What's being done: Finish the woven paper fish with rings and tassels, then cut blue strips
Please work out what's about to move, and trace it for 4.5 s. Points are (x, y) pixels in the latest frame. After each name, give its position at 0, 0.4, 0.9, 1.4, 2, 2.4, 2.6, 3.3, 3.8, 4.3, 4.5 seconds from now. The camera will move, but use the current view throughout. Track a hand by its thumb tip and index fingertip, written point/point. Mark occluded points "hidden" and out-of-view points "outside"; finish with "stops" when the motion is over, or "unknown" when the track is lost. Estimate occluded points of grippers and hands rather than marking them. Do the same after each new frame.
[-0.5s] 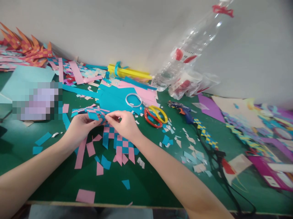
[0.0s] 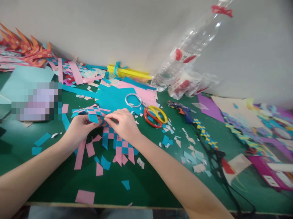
pink and blue woven paper piece: (92, 113) (93, 113) (92, 112) (92, 111) (91, 111) (92, 111) (92, 109) stops
left hand: (104, 122)/(105, 118) (104, 122)/(105, 119) (104, 119)/(105, 118) (103, 119)/(104, 120) (103, 118)/(104, 120) (103, 119)/(103, 119) (102, 119)/(103, 119) (102, 119)/(102, 119) (102, 118)/(99, 118) (98, 113)/(97, 116) (94, 109)/(94, 116)
right hand: (105, 119)/(104, 122) (105, 119)/(105, 123) (106, 118)/(105, 123) (106, 117)/(105, 120) (107, 116)/(106, 120) (110, 114)/(109, 118) (110, 114)/(110, 119) (109, 114)/(112, 119) (122, 107)/(126, 112) (127, 108)/(122, 113) (111, 119)/(108, 113)

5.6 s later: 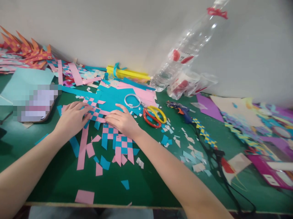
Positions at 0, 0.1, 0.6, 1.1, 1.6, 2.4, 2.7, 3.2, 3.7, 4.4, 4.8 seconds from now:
pink and blue woven paper fish section with two linked segments: (117, 139) (117, 139) (117, 139) (117, 139) (117, 139) (119, 143) (118, 138) (110, 136) stops
right hand: (110, 121)/(104, 122) (110, 121)/(104, 122) (110, 120)/(105, 122) (110, 120)/(106, 122) (110, 120)/(105, 121) (109, 141)/(108, 121) (111, 131)/(106, 122) (105, 125)/(102, 120) stops

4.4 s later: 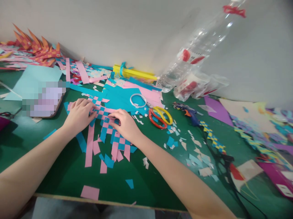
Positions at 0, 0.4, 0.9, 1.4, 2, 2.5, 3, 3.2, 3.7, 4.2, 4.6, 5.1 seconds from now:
left hand: (96, 112)/(96, 109) (97, 112)/(96, 109) (97, 111)/(98, 105) (89, 104)/(88, 100) (92, 106)/(92, 104) (94, 107)/(95, 108) (94, 107)/(95, 108) (94, 107)/(96, 108) (96, 108)/(98, 111) (103, 89)/(102, 83) (92, 68)/(91, 64) (91, 72)/(93, 68)
right hand: (110, 122)/(106, 118) (109, 122)/(105, 121) (109, 122)/(105, 121) (110, 123)/(105, 121) (110, 122)/(104, 121) (111, 122)/(104, 120) (110, 122)/(106, 119) (109, 123)/(105, 120) (119, 113)/(115, 109) (124, 109)/(119, 106) stops

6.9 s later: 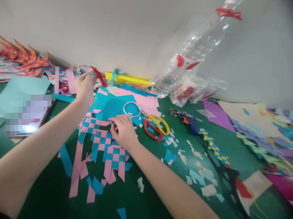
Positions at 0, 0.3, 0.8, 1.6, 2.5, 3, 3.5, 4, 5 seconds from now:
red tassel with cord: hidden (106, 109) (108, 147) (103, 139) (97, 156) (100, 154) (107, 141) (112, 160) (100, 158)
right hand: (114, 124)/(108, 121) (121, 124)/(114, 121) (107, 152)/(108, 142) (124, 147)/(119, 144) (109, 169)/(106, 166) (115, 159)/(110, 157) (129, 142)/(126, 142) (122, 158)/(118, 157) (117, 161)/(110, 159)

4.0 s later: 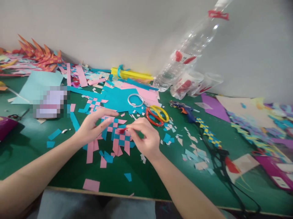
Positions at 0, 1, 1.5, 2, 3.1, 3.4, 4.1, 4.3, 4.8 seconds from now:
red tassel with cord: (122, 130) (111, 131) (114, 131) (112, 130) (96, 122) (94, 120) stops
scissors with red and yellow handles: (154, 113) (154, 113) (154, 113) (154, 113) (152, 111) (155, 111) (140, 118) (140, 116) (136, 118)
left hand: (112, 119)/(117, 117) (117, 132)/(116, 132) (111, 130)/(116, 133) (116, 133)/(119, 133) (97, 104)/(98, 107) (92, 100)/(92, 103) (90, 99)/(90, 99) (89, 99)/(90, 100) (92, 100)/(92, 102)
right hand: (130, 129)/(126, 129) (125, 133)/(121, 130) (125, 134)/(122, 132) (125, 133)/(121, 132) (152, 114)/(156, 109) (156, 114)/(161, 107) (133, 122)/(141, 111) (137, 119)/(143, 111) (132, 124)/(139, 112)

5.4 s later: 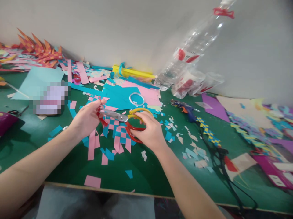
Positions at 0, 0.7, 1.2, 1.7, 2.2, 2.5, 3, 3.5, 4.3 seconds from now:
red tassel with cord: (103, 120) (106, 129) (111, 131) (107, 133) (109, 133) (111, 128) (111, 128) (110, 127) (110, 125)
scissors with red and yellow handles: (130, 122) (133, 123) (130, 130) (128, 134) (125, 136) (123, 134) (122, 135) (120, 135) (119, 133)
left hand: (101, 101)/(103, 103) (110, 115)/(110, 119) (114, 127)/(115, 133) (115, 126)/(116, 133) (117, 122)/(117, 127) (118, 120)/(117, 125) (113, 120)/(115, 124) (115, 117)/(115, 123) (116, 114)/(114, 120)
right hand: (131, 127)/(132, 115) (136, 127)/(135, 116) (133, 133)/(132, 124) (131, 138)/(130, 127) (127, 143)/(126, 128) (124, 144)/(124, 126) (121, 145)/(125, 127) (118, 145)/(122, 126) (117, 145)/(122, 126)

